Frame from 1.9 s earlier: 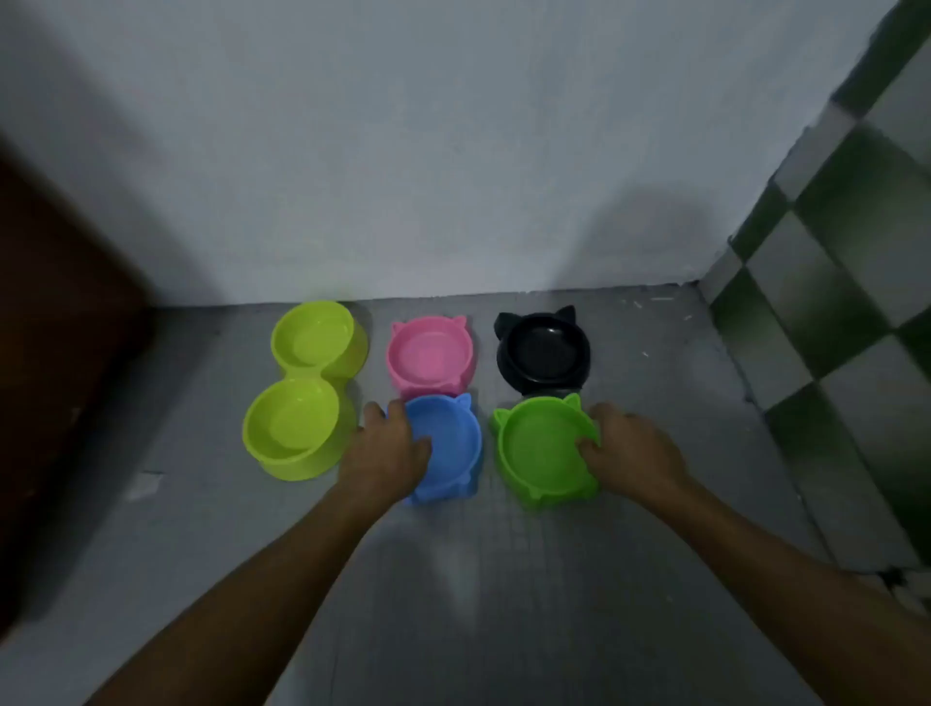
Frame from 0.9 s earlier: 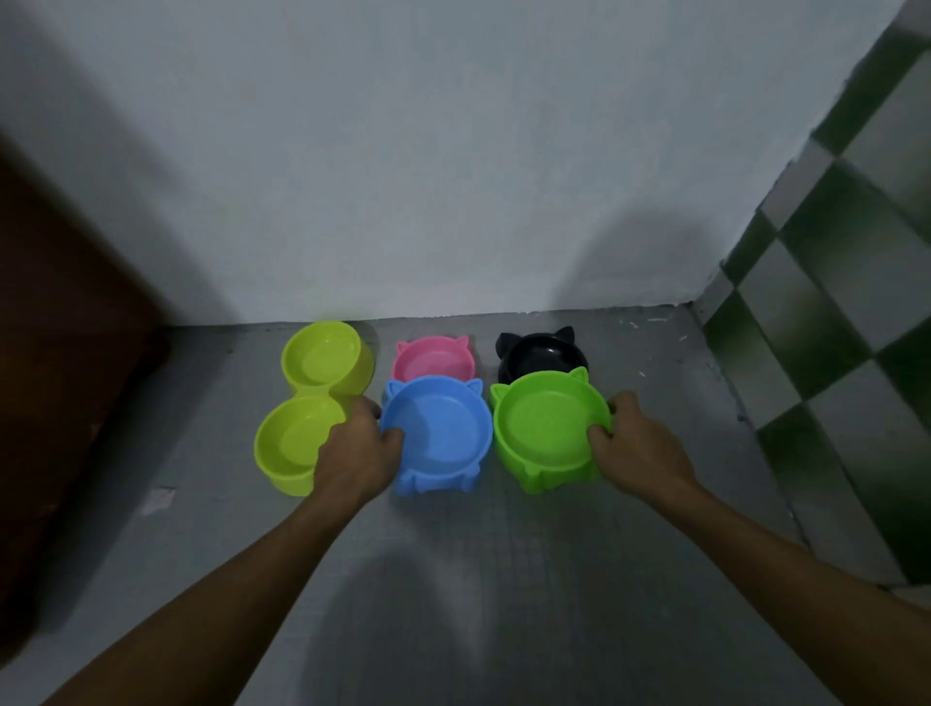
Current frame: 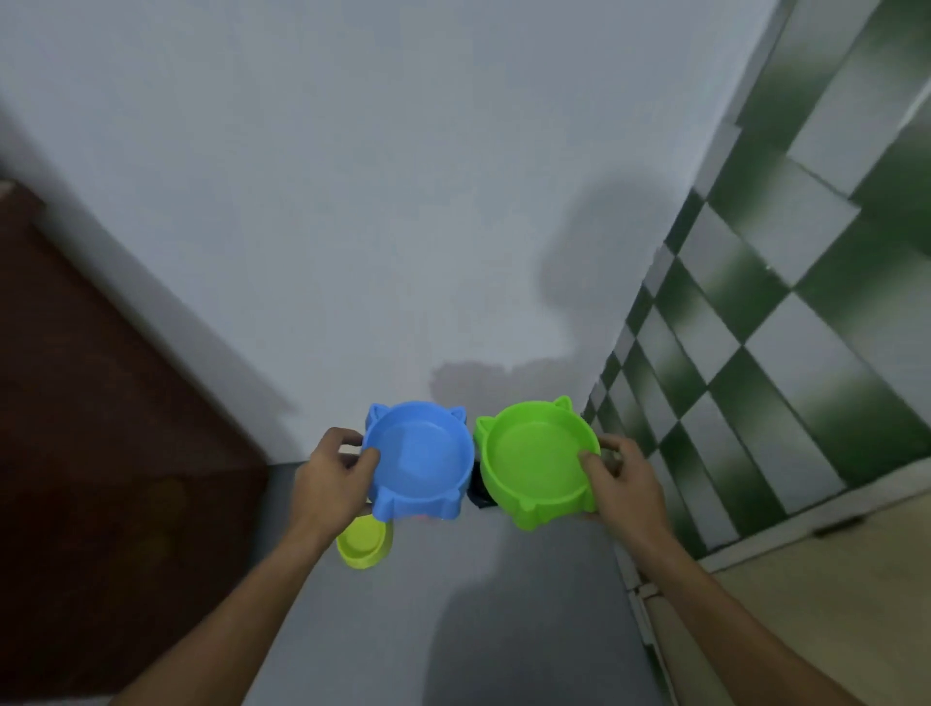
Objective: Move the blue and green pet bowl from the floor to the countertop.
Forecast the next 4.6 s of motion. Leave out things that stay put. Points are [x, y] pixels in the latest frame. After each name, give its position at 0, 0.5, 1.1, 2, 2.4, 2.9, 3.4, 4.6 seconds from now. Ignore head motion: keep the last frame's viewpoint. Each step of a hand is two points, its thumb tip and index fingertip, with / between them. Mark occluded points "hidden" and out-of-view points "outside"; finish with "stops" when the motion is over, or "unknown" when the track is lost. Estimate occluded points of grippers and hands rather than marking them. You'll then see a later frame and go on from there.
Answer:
blue cat-shaped pet bowl: [419, 457] [431, 439] outside hidden hidden hidden hidden hidden
green cat-shaped pet bowl: [537, 460] [617, 458] outside hidden hidden hidden hidden hidden
left hand: [372, 455]/[369, 445] [357, 420]/[354, 408] [626, 679]/[624, 643] unknown
right hand: [588, 457]/[590, 442] [701, 462]/[712, 448] unknown

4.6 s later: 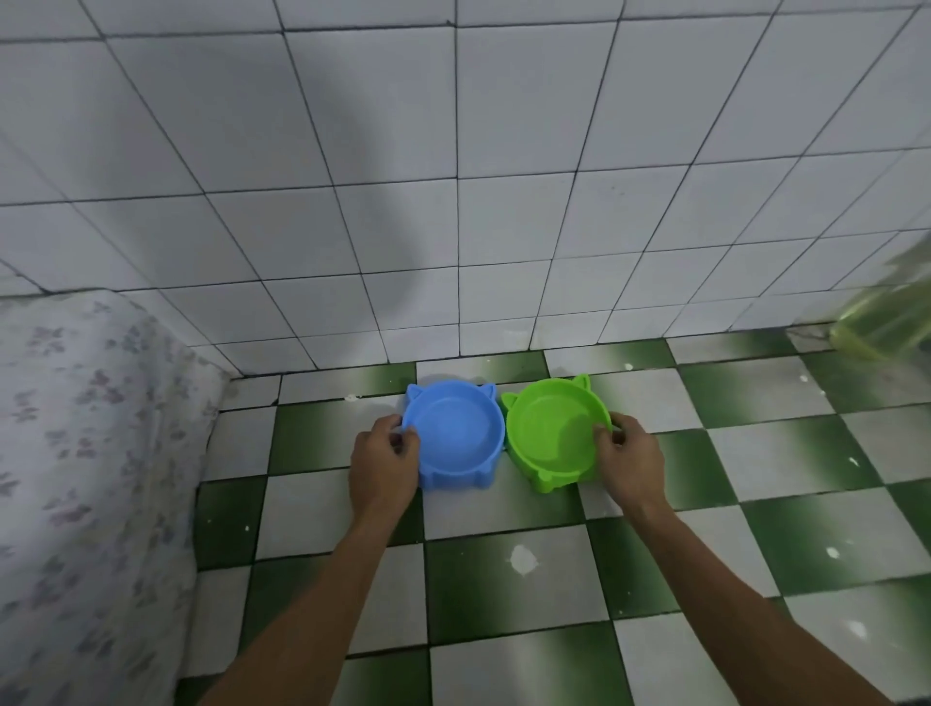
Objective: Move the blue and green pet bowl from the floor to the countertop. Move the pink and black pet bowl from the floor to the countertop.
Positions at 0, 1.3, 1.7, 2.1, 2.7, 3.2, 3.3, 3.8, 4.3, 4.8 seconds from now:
green cat-shaped pet bowl: [556, 429] [570, 413] stops
left hand: [410, 425]/[403, 420] [396, 486]/[398, 483] outside outside unknown
right hand: [601, 425]/[606, 416] [555, 462]/[557, 454] [439, 667]/[430, 643] outside outside outside outside outside outside outside

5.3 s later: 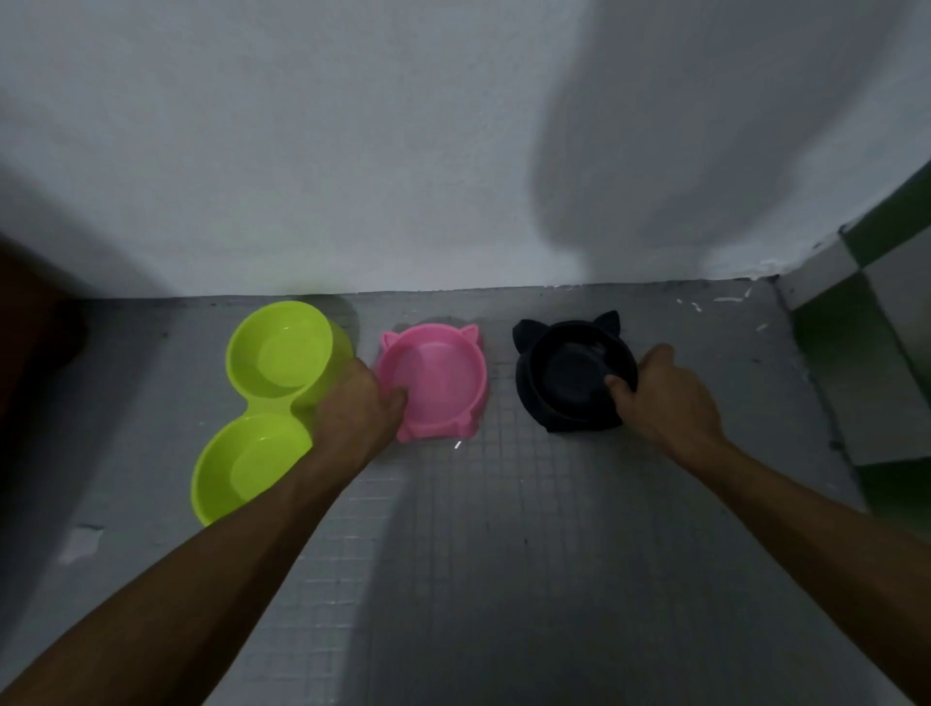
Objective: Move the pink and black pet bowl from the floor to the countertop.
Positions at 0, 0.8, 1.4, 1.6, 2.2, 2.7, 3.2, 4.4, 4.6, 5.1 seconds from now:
left hand: [400, 384]/[369, 391] [375, 359]/[368, 348] unknown
right hand: [612, 377]/[650, 377] [643, 367]/[653, 343] unknown

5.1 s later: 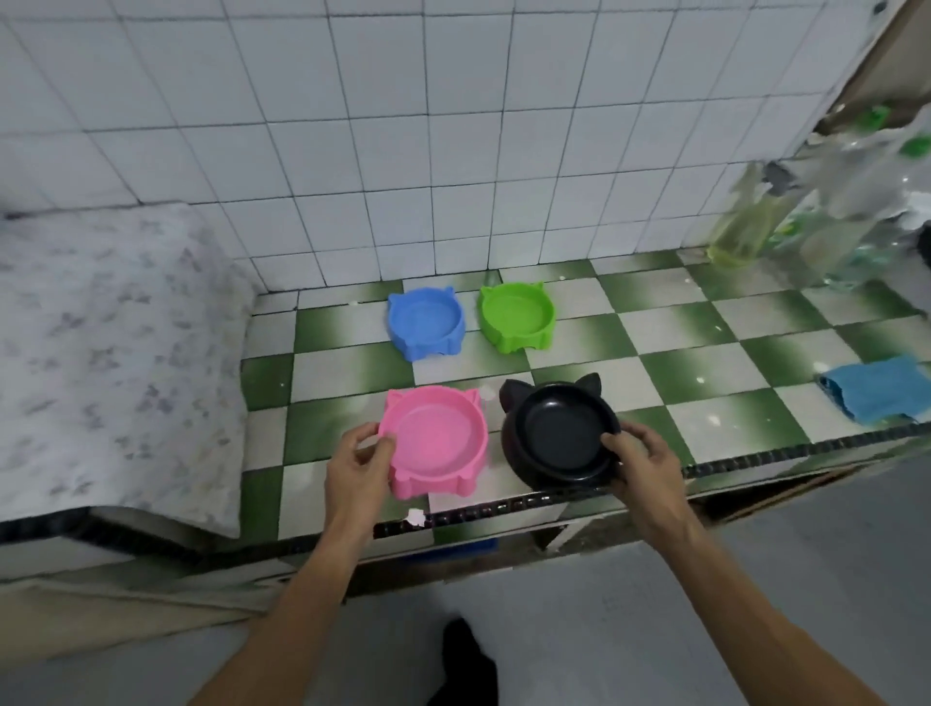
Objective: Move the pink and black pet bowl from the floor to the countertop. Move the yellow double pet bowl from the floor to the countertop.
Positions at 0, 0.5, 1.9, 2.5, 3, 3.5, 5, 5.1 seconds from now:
pink cat-shaped pet bowl: [433, 438] [439, 385] [455, 385] [455, 387] [461, 385] [461, 385] hidden hidden
black cat-shaped pet bowl: [560, 434] [540, 376] [544, 380] [543, 383] [549, 380] [549, 380] hidden hidden
left hand: [393, 434]/[384, 422] [400, 398]/[396, 392] [412, 403]/[403, 404] [415, 408]/[405, 409] [414, 406]/[402, 398] [312, 526]/[313, 521] unknown
right hand: [605, 437]/[608, 424] [575, 385]/[580, 376] [576, 387]/[584, 388] [574, 391]/[584, 388] [554, 373]/[556, 366] [406, 441]/[398, 434] outside outside

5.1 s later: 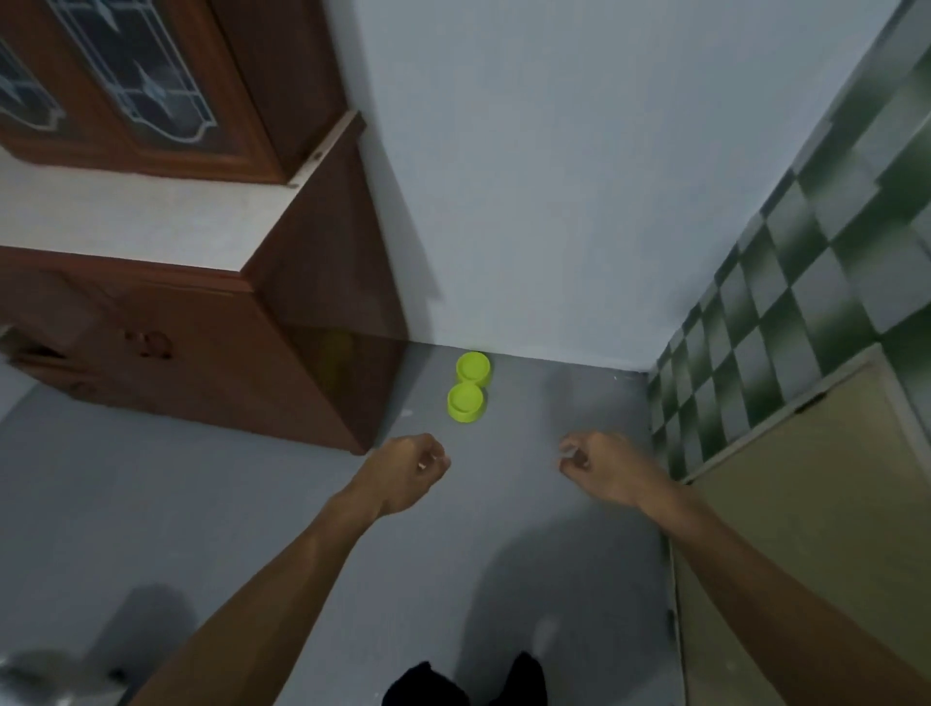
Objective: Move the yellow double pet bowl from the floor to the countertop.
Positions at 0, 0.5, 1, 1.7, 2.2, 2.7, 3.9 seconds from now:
yellow double pet bowl: [468, 386] [468, 386] [468, 386] [468, 386] [470, 376] [478, 353] [621, 273]
left hand: [447, 456]/[441, 458] [453, 331]/[453, 335] [461, 335]/[460, 343] [456, 387]/[449, 384] [453, 378]/[450, 383] [453, 345]/[452, 346] [595, 211]/[599, 225]
right hand: [560, 459]/[560, 447] [532, 330]/[534, 330] [509, 338]/[509, 337] [482, 371]/[484, 361] [481, 366]/[485, 357] [495, 333]/[511, 320] [670, 271]/[709, 281]

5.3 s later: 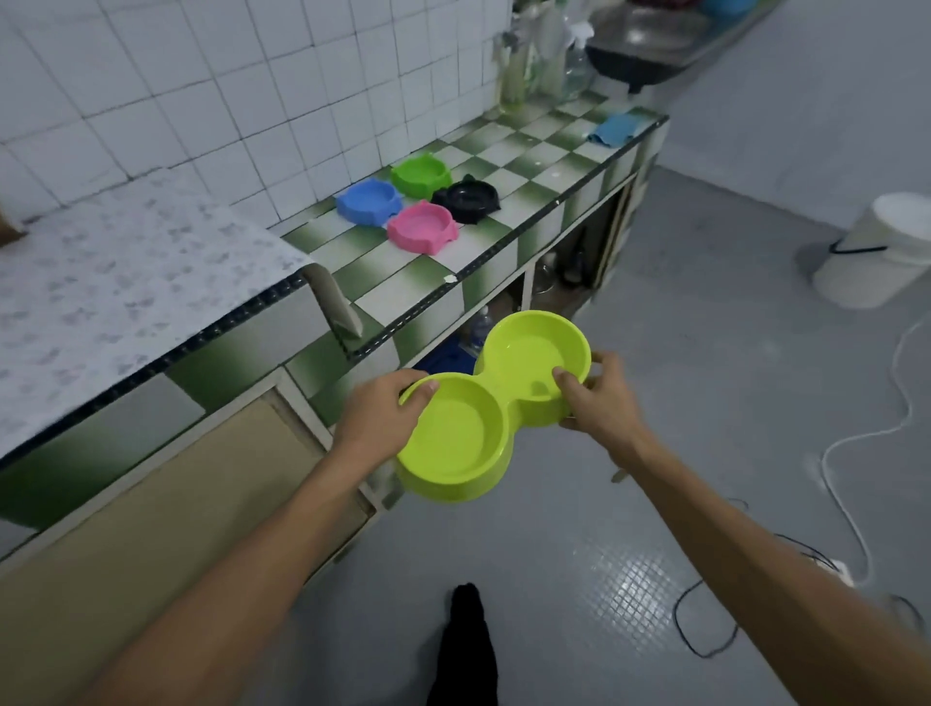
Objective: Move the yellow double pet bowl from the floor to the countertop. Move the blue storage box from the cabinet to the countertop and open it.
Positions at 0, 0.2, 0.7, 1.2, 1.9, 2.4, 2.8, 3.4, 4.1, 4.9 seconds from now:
yellow double pet bowl: [498, 396] [506, 336] [502, 248] [460, 215] [360, 209] [349, 224] [349, 230] stops
left hand: [433, 380]/[432, 379] [452, 315]/[448, 319] [460, 238]/[451, 248] [427, 220]/[419, 233] [340, 223]/[338, 241] [338, 241]/[338, 255] [339, 246]/[339, 260] [339, 246]/[337, 259] [358, 221]/[349, 232] [463, 253]/[465, 263]
right hand: [558, 366]/[581, 354] [558, 313]/[582, 303] [535, 218]/[558, 218] [475, 179]/[480, 173] [361, 181]/[360, 177] [353, 202]/[345, 195] [358, 215]/[344, 204] [366, 212]/[345, 199] [374, 201]/[367, 205] [489, 226]/[484, 233]

